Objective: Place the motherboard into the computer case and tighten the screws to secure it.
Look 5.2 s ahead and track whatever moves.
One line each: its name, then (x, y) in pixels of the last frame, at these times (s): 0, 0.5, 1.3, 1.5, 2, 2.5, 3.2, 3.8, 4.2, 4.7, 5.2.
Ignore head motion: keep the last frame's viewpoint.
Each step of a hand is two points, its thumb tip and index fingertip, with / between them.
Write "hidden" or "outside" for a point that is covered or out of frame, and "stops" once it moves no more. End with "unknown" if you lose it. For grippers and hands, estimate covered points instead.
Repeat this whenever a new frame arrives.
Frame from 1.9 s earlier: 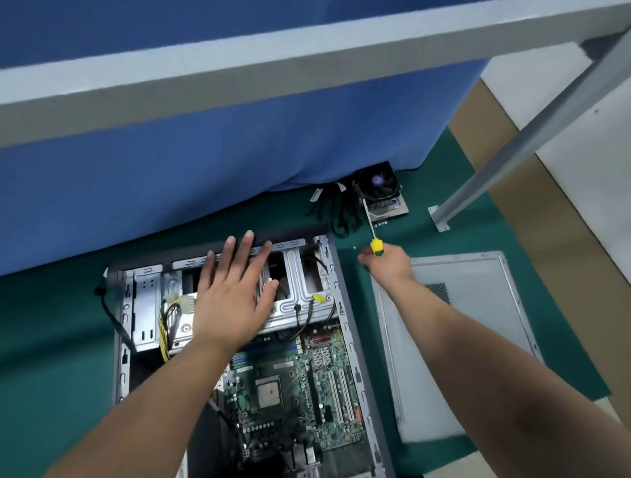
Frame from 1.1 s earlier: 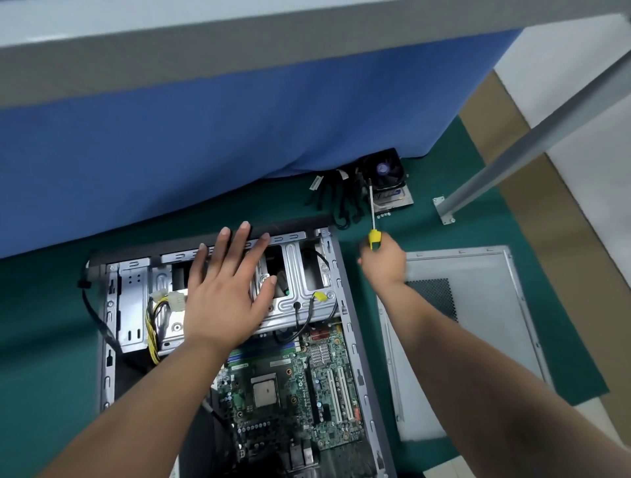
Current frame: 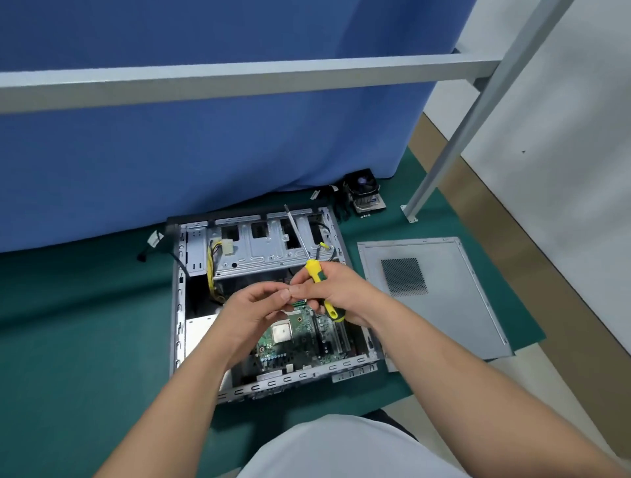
yellow and green screwdriver: (314, 269) (296, 272) (284, 236) (276, 239) stops
left hand: (287, 296)/(291, 291) (273, 289)/(273, 290) (235, 293)/(236, 293) (235, 293)/(236, 292) (235, 281)/(236, 277) (261, 283)/(268, 283) (259, 285)/(266, 286) (223, 292)/(228, 268) stops
right hand: (286, 293)/(291, 286) (276, 280)/(279, 286) (287, 239)/(285, 229) (281, 240)/(278, 231) (283, 243)/(278, 229) (267, 281)/(264, 277) (266, 284)/(264, 283) (265, 298)/(262, 298) (252, 290)/(252, 289) (245, 286)/(246, 286) (246, 286)/(244, 282)

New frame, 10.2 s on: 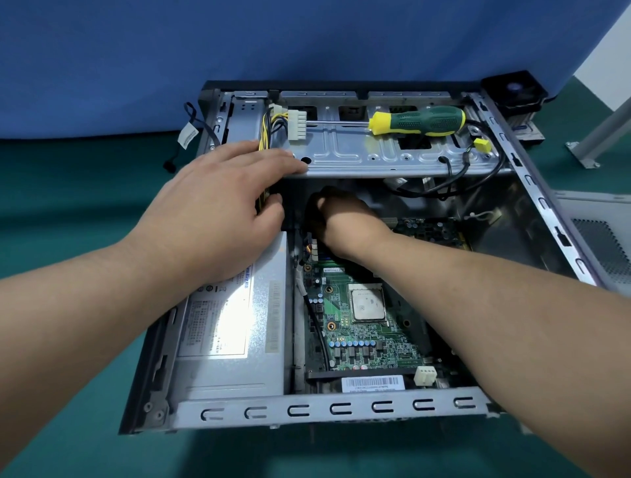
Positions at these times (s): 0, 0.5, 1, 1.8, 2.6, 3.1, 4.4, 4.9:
yellow and green screwdriver: (380, 123) (380, 123) (385, 124) (379, 158) (369, 162) (337, 197) (323, 196) (319, 194)
left hand: (273, 191)/(302, 156) (269, 192)/(298, 157) (269, 198)/(300, 157) (290, 182)/(278, 166) (278, 186)/(282, 155) (269, 187)/(282, 158) stops
right hand: (314, 221)/(310, 212) (317, 221)/(314, 215) (384, 126)/(374, 115) (399, 164)/(387, 143) (390, 131)/(412, 85) (345, 194)/(355, 163) (321, 179)/(338, 154) (316, 162)/(338, 146)

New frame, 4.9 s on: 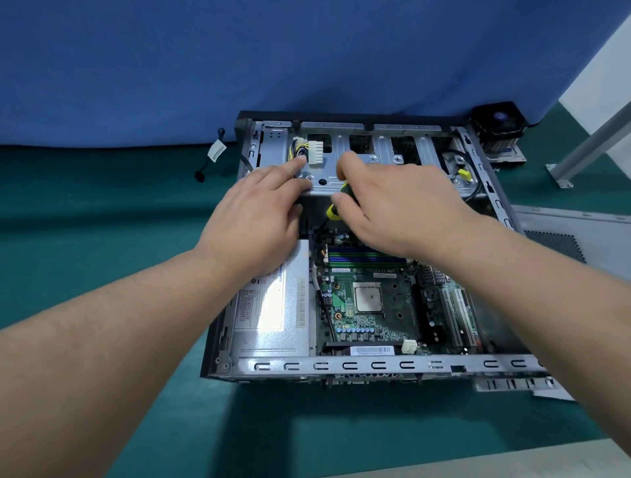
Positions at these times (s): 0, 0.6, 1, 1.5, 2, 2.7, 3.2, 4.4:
yellow and green screwdriver: (334, 212) (333, 212) (334, 214) (332, 213) (338, 213) (332, 213) (340, 214) (413, 238)
left hand: (294, 204)/(304, 178) (293, 203)/(304, 179) (294, 203)/(306, 180) (292, 202)/(306, 179) (291, 202)/(306, 178) (289, 204)/(305, 178) (288, 206)/(305, 179) (286, 218)/(305, 183)
right hand: (334, 190)/(350, 176) (327, 196)/(355, 184) (331, 200)/(329, 177) (325, 192)/(344, 182) (326, 184)/(357, 179) (325, 193)/(350, 178) (335, 184)/(363, 175) (447, 243)/(446, 234)

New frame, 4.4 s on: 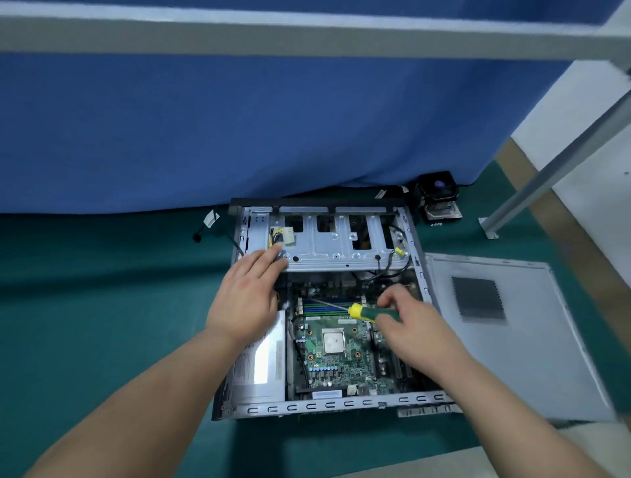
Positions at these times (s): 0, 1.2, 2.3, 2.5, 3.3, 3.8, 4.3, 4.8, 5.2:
yellow and green screwdriver: (356, 310) (420, 286) hidden hidden hidden hidden hidden hidden hidden
thin black fan cable with white plug: (352, 389) (352, 389) (352, 389) (349, 386) (358, 347) (342, 347) (341, 335) (347, 345) (370, 368)
left hand: (268, 290)/(282, 261) (331, 279)/(337, 228) (298, 299)/(305, 267) (296, 299)/(304, 266) (293, 299)/(303, 267) stops
right hand: (378, 315)/(378, 308) (441, 299)/(430, 292) (353, 394)/(349, 382) (348, 390)/(349, 386) (361, 334)/(357, 335) (359, 350)/(349, 345) (344, 339)/(336, 332) (352, 340)/(349, 346) (375, 360)/(376, 366)

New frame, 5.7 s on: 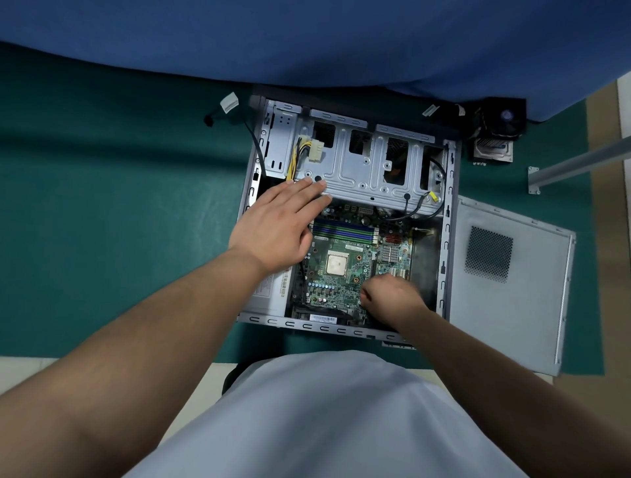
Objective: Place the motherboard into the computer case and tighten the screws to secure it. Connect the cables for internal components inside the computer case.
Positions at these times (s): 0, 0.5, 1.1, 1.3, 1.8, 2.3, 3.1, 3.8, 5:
black cable with yellow plug: (433, 196) (433, 196) (433, 196) (433, 196) (430, 196) (426, 194) (393, 174) (386, 170) (391, 160)
right hand: (369, 290)/(372, 302) (369, 292)/(370, 300) (368, 297)/(371, 294) (366, 299)/(369, 291) (442, 192)/(446, 184) (427, 195)/(426, 190) (407, 158)/(399, 161) (404, 174)/(393, 160) (430, 171)/(441, 172)

